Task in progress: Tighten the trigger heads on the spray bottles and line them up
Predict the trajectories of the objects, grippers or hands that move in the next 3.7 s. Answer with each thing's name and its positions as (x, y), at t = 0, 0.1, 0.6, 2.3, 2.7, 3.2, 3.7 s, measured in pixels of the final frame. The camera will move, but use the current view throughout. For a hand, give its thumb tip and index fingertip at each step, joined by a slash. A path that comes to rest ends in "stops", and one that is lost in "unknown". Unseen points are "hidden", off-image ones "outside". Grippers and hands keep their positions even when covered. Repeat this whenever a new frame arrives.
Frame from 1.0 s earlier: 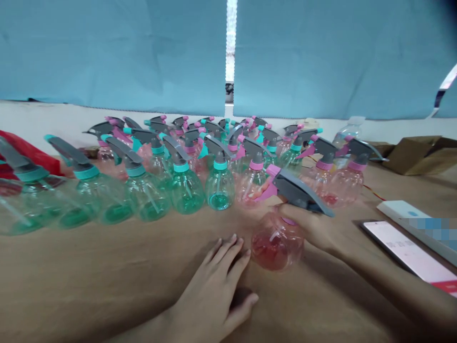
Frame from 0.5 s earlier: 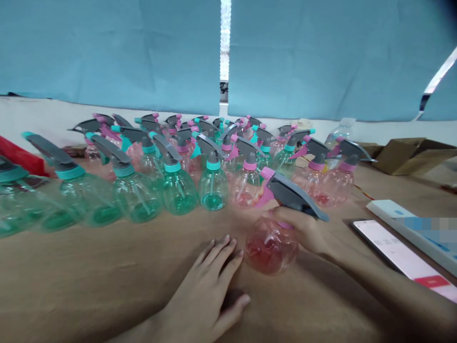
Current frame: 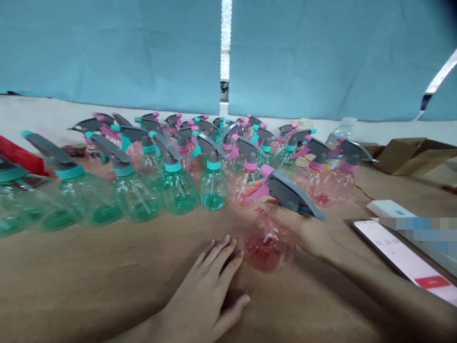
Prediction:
left hand: (245, 299)/(246, 256) (244, 298)/(246, 256) (244, 298)/(245, 257) (244, 299)/(245, 256) (243, 298)/(245, 254) (237, 288)/(241, 252) (236, 284)/(235, 244)

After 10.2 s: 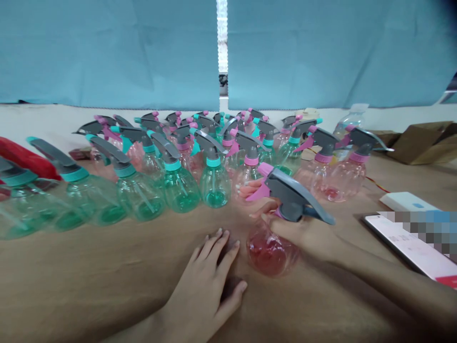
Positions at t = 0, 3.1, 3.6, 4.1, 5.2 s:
pink spray bottle with grey trigger head: (278, 229) (281, 237) (297, 188) (283, 173) (285, 164)
left hand: (241, 283)/(241, 247) (240, 281)/(238, 248) (239, 280)/(238, 247) (238, 278)/(239, 245) (245, 287)/(257, 260)
right hand: (269, 222)/(266, 219) (279, 254)/(280, 217) (296, 196)/(300, 183) (281, 174)/(287, 165) (312, 164)/(322, 162)

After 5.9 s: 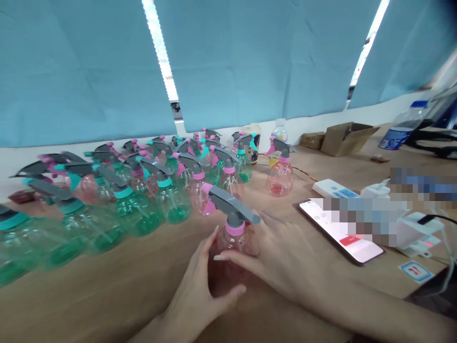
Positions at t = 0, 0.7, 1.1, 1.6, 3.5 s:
pink spray bottle with grey trigger head: (234, 240) (206, 247) (213, 237) (216, 237) (207, 233)
left hand: (232, 279)/(219, 231) (217, 290)/(203, 235) (210, 279)/(201, 236) (208, 278)/(203, 240) (209, 277)/(205, 249)
right hand: (222, 258)/(241, 230) (172, 233)/(176, 217) (182, 216)/(182, 206) (184, 216)/(192, 219) (187, 219)/(185, 203)

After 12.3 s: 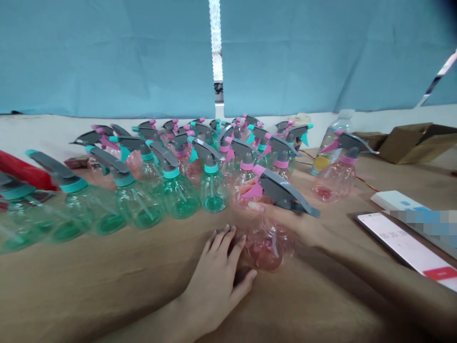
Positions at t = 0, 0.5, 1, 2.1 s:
right hand: (255, 207)/(246, 192) (254, 209)/(242, 190) (252, 209)/(240, 196) (255, 213)/(249, 213)

